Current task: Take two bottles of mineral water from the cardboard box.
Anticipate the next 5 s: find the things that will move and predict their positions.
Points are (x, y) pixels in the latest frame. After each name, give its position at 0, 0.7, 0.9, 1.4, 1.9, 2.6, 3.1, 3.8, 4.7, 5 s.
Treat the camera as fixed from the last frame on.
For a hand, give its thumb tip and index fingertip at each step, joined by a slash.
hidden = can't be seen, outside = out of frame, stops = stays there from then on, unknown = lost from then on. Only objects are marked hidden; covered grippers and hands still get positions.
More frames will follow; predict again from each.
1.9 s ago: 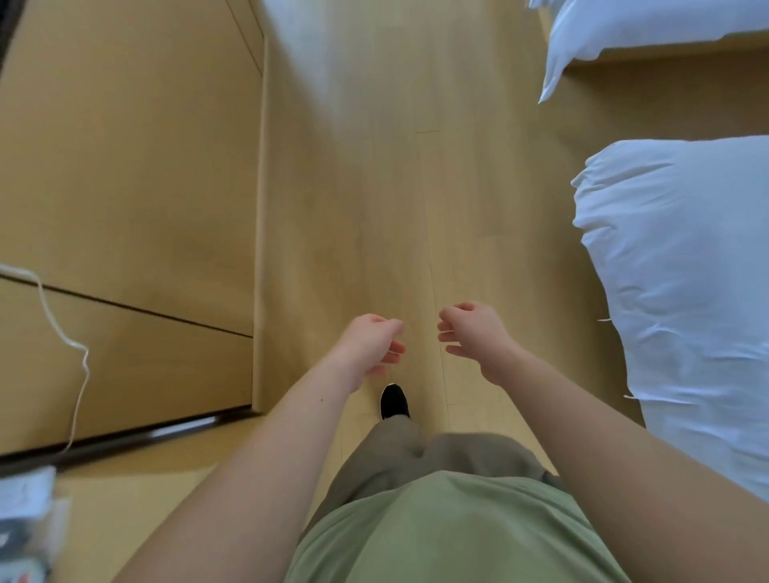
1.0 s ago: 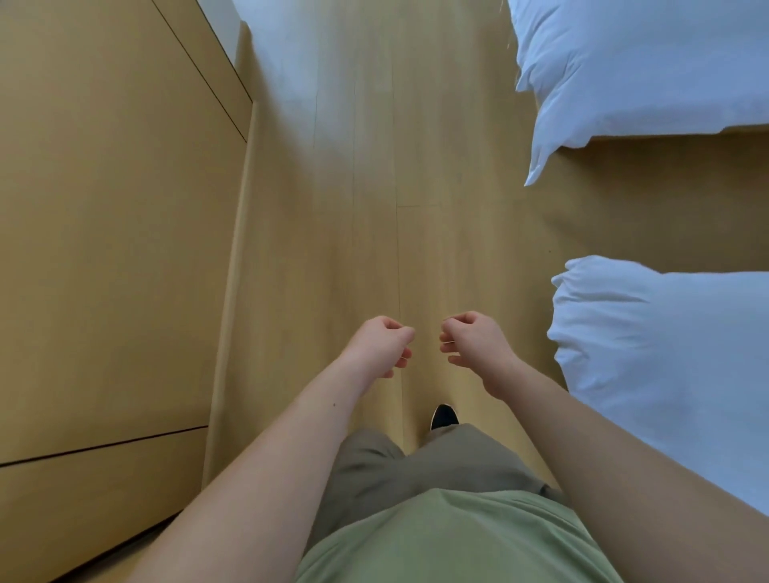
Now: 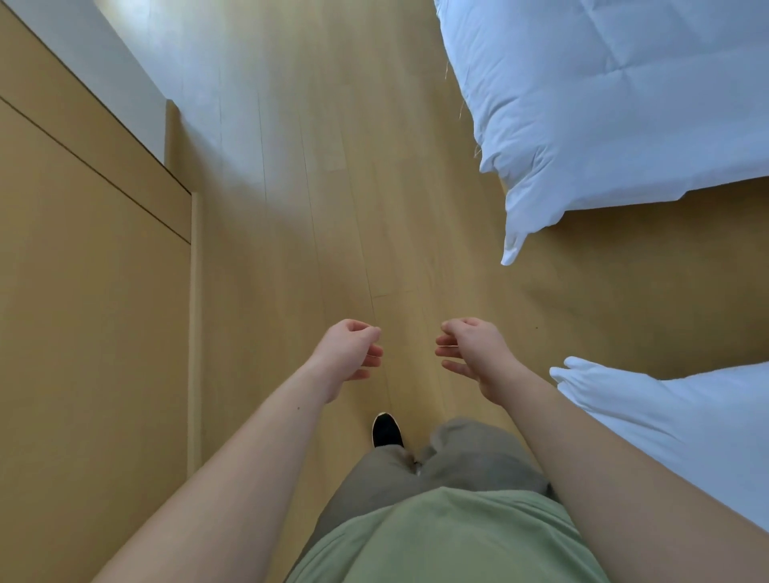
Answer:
left hand: (374, 328)/(375, 332) (386, 168)/(385, 178) (388, 124)/(386, 136) (356, 52)/(355, 64) outside outside outside outside outside outside
right hand: (446, 328)/(441, 330) (437, 153)/(433, 159) (436, 115)/(432, 121) (404, 52)/(402, 57) outside outside outside outside outside outside

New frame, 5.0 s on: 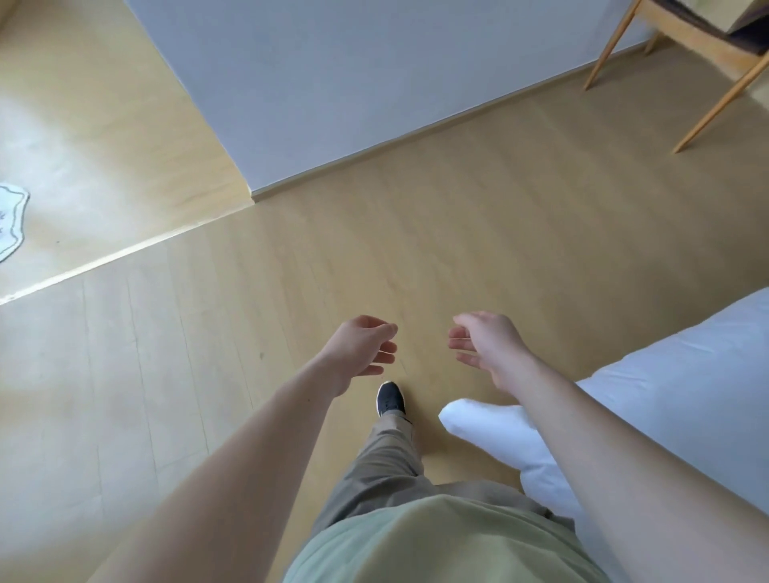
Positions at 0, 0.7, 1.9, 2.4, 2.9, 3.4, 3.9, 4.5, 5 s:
left hand: (392, 326)/(392, 331) (460, 172)/(459, 178) (622, 4)/(613, 18) outside outside outside outside outside outside
right hand: (458, 321)/(453, 323) (512, 189)/(506, 188) (669, 18)/(664, 17) outside outside outside outside outside outside

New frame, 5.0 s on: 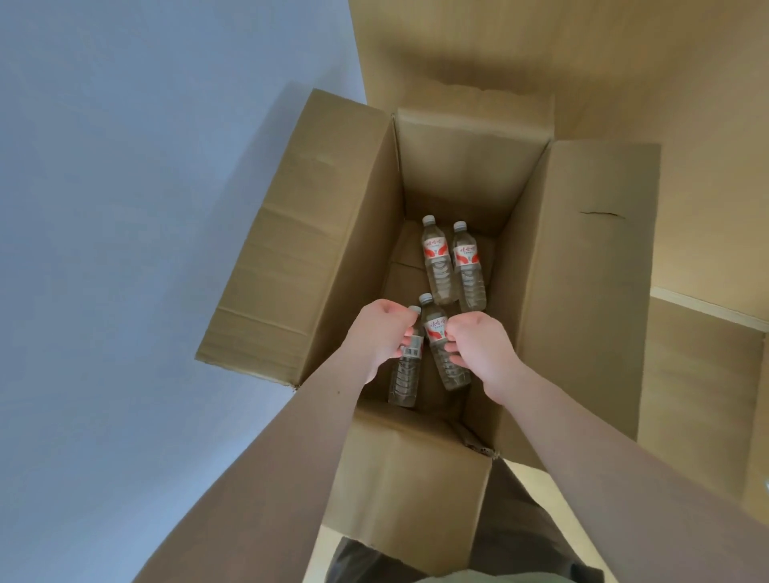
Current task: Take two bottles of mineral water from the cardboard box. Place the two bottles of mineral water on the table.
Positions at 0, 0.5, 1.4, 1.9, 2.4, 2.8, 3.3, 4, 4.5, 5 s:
clear water bottle with white cap and red-white label: (407, 358) (407, 358) (409, 357) (407, 348) (406, 325) (402, 305) (391, 304) (314, 342) (186, 465) outside
left hand: (411, 311)/(412, 317) (420, 315)/(416, 317) (424, 346)/(393, 338) (423, 339)/(395, 330) (429, 316)/(400, 305) (427, 299)/(398, 280) (419, 291)/(383, 271) (341, 316)/(296, 306) (216, 428)/(174, 417) outside
right hand: (449, 322)/(444, 325) (438, 309)/(438, 314) (432, 321)/(435, 325) (432, 320)/(433, 322) (433, 301)/(434, 304) (435, 282)/(432, 285) (431, 285)/(432, 284) (368, 303)/(362, 311) (272, 383)/(268, 395) (138, 528)/(136, 549)

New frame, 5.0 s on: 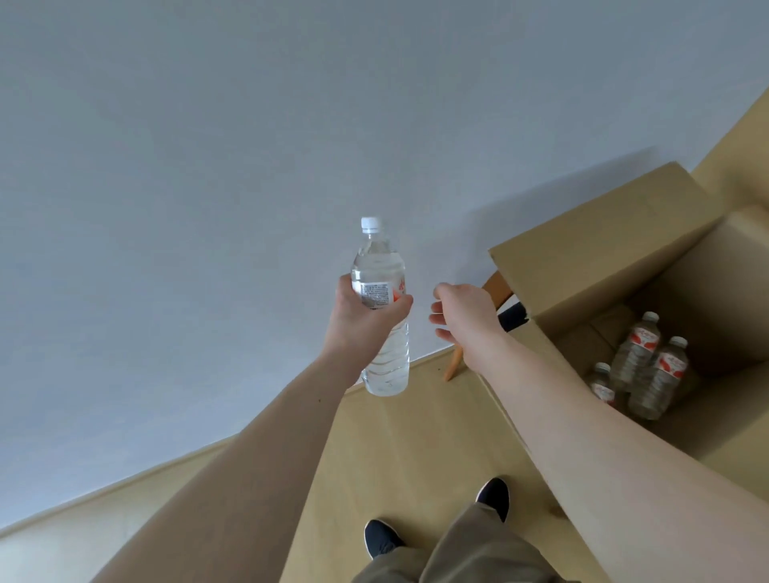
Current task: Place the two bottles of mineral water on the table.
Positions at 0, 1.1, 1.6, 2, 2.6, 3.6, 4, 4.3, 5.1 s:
clear water bottle with white cap and red-white label: (381, 308) (77, 463) outside outside outside outside outside hidden hidden
left hand: (409, 299)/(379, 281) (96, 439)/(68, 442) outside outside outside outside outside unknown
right hand: (441, 295)/(436, 303) (144, 387)/(139, 396) (8, 442)/(5, 451) outside outside outside outside unknown

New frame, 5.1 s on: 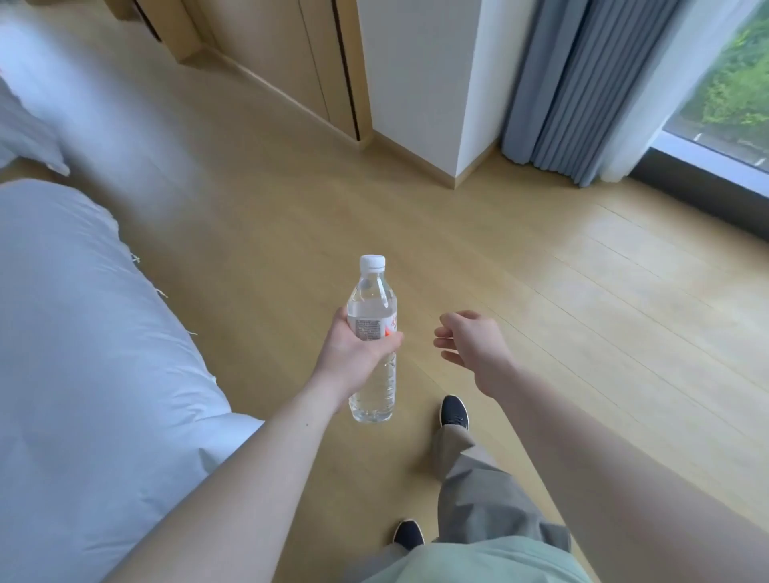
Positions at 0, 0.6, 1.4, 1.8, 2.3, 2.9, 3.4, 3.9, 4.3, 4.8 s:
clear water bottle with white cap and red-white label: (373, 340) (356, 210) (259, 120) (238, 93) (211, 33) (176, 24) (136, 1) outside outside outside
left hand: (402, 336)/(374, 312) (377, 196)/(352, 196) (273, 109)/(257, 112) (251, 79)/(236, 86) (223, 23)/(210, 26) (186, 12)/(177, 22) outside outside outside outside
right hand: (447, 321)/(441, 319) (416, 193)/(408, 197) (308, 105)/(304, 107) (279, 80)/(276, 84) (248, 34)/(246, 34) (214, 22)/(213, 26) outside outside outside outside

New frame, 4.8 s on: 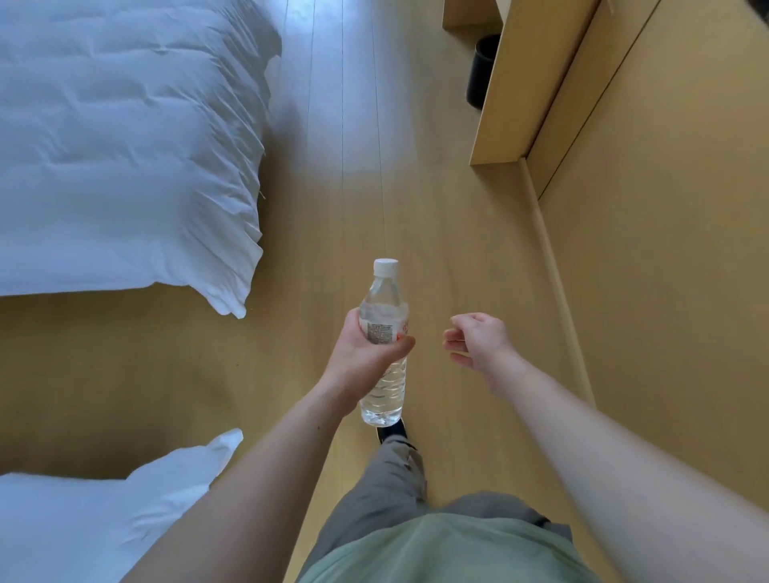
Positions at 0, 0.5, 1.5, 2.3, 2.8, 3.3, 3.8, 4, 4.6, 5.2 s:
clear water bottle with white cap and red-white label: (383, 344) (363, 238) (388, 57) outside outside outside outside outside outside outside
left hand: (411, 342)/(388, 315) (385, 232)/(367, 218) (407, 51)/(389, 45) outside outside outside outside outside outside outside
right hand: (456, 321)/(451, 323) (427, 228)/(422, 230) (435, 70)/(431, 73) outside/(425, 2) outside outside outside outside outside outside

